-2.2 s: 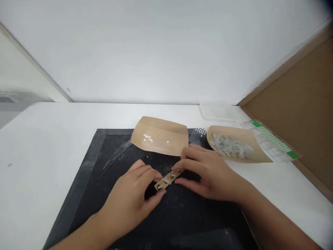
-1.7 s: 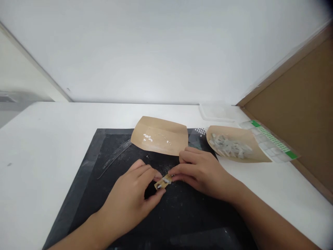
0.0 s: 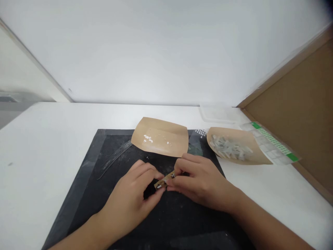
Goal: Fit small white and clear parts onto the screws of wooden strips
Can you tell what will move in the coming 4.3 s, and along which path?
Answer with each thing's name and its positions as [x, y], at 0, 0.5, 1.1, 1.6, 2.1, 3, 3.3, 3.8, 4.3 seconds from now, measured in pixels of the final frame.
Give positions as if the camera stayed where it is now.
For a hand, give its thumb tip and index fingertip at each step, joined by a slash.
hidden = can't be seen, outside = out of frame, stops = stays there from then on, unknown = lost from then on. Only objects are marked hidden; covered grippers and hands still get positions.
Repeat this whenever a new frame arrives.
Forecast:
right hand: [170, 184]/[176, 184] [170, 182]/[180, 186] [171, 187]/[174, 181] [177, 177]/[180, 178] [176, 176]/[182, 179] [191, 156]/[193, 156] [191, 169]/[190, 166] [189, 166]/[190, 169] [189, 169]/[191, 168]

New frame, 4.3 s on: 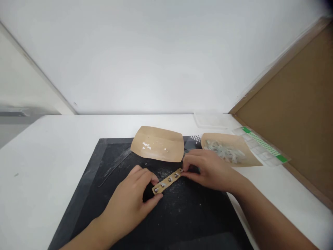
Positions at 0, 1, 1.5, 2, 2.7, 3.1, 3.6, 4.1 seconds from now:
paper tray of clear parts: [231, 150] [231, 150] [240, 151] [261, 162] [266, 166] stops
clear sheet of white tabs: [194, 142] [194, 142] [194, 142] [194, 142] [194, 142] [201, 156] [199, 155] [203, 143]
right hand: [185, 173]/[187, 172] [192, 161]/[192, 160] [190, 153]/[195, 144] [208, 144]/[214, 139] [206, 147]/[211, 131] [202, 161]/[204, 131] [201, 158]/[204, 142] [203, 146]/[205, 142]

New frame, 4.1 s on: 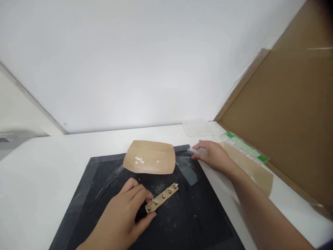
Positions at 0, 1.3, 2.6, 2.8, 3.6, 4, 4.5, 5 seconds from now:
wooden strip with screws: [162, 198] [154, 201] stops
clear sheet of white tabs: [190, 153] [159, 187] [154, 182] [153, 182] [151, 180] [149, 181] [149, 183] [150, 184]
small white tab: hidden [159, 198] [156, 193] stops
left hand: [147, 209]/[152, 204] [147, 197]/[146, 181] [151, 195]/[149, 196] stops
right hand: [193, 154]/[195, 150] [160, 216]/[160, 166] [165, 190]/[158, 193] [164, 189]/[156, 193] [158, 191]/[156, 186] [161, 186]/[157, 191] [157, 190]/[154, 192] [160, 190]/[157, 194]

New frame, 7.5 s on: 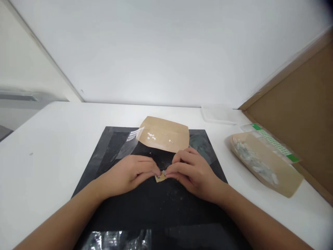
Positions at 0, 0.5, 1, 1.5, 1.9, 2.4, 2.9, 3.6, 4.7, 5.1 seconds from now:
wooden strip with screws: [164, 175] [162, 177] [159, 176] [159, 176] [158, 177] [158, 178] [157, 177] [159, 173] [164, 173] [165, 173]
left hand: [155, 173]/[162, 179] [158, 177]/[161, 175] [161, 178]/[159, 173] [159, 179]/[158, 172] [160, 178]/[157, 168] [159, 179]/[155, 164] [157, 178]/[155, 161] [156, 177]/[156, 161] [157, 179]/[156, 168] [159, 179]/[159, 176]
right hand: [169, 173]/[167, 173] [168, 174]/[166, 174] [165, 175]/[164, 175] [164, 175]/[162, 175] [164, 174]/[162, 176] [164, 174]/[163, 176] [163, 174]/[162, 177] [161, 176]/[166, 180] [161, 179]/[163, 175] [171, 168]/[171, 173]

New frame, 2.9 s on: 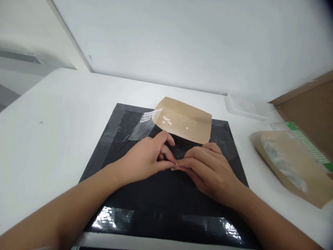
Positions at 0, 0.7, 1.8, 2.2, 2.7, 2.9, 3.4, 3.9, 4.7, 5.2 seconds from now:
wooden strip with screws: [176, 167] [179, 163] [186, 164] [188, 164] [190, 165] [190, 165] [190, 165] [189, 165] [187, 166] [182, 168]
left hand: [174, 166]/[173, 149] [173, 166]/[174, 148] [174, 167]/[174, 156] [176, 169]/[177, 166] [178, 174]/[180, 174] [177, 170]/[181, 173] [177, 168]/[179, 173] [178, 169]/[180, 172] [175, 167]/[178, 170] [176, 169]/[177, 169]
right hand: [183, 164]/[181, 167] [181, 166]/[185, 171] [180, 169]/[182, 165] [197, 161]/[194, 165] [198, 159]/[195, 165] [197, 159]/[195, 164] [195, 161]/[196, 166] [195, 161]/[195, 166] [192, 160]/[193, 163] [187, 166]/[189, 164]

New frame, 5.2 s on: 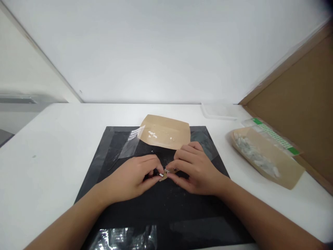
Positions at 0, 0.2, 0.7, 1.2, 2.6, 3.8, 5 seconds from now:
wooden strip with screws: [166, 175] [165, 176] [164, 176] [179, 169] [173, 173] [167, 175] [167, 175]
small white tab: [161, 175] [162, 175] [161, 173] [165, 171] [169, 172] [168, 166] [168, 167]
left hand: [161, 177]/[162, 177] [161, 176]/[162, 176] [161, 173]/[164, 174] [167, 173]/[167, 172] [168, 176]/[173, 172] [165, 167]/[167, 166] [165, 170]/[169, 169]
right hand: [170, 172]/[172, 170] [170, 171]/[172, 171] [171, 171]/[172, 171] [169, 177]/[169, 164] [175, 174]/[174, 179] [173, 170]/[171, 175] [172, 171]/[172, 174]

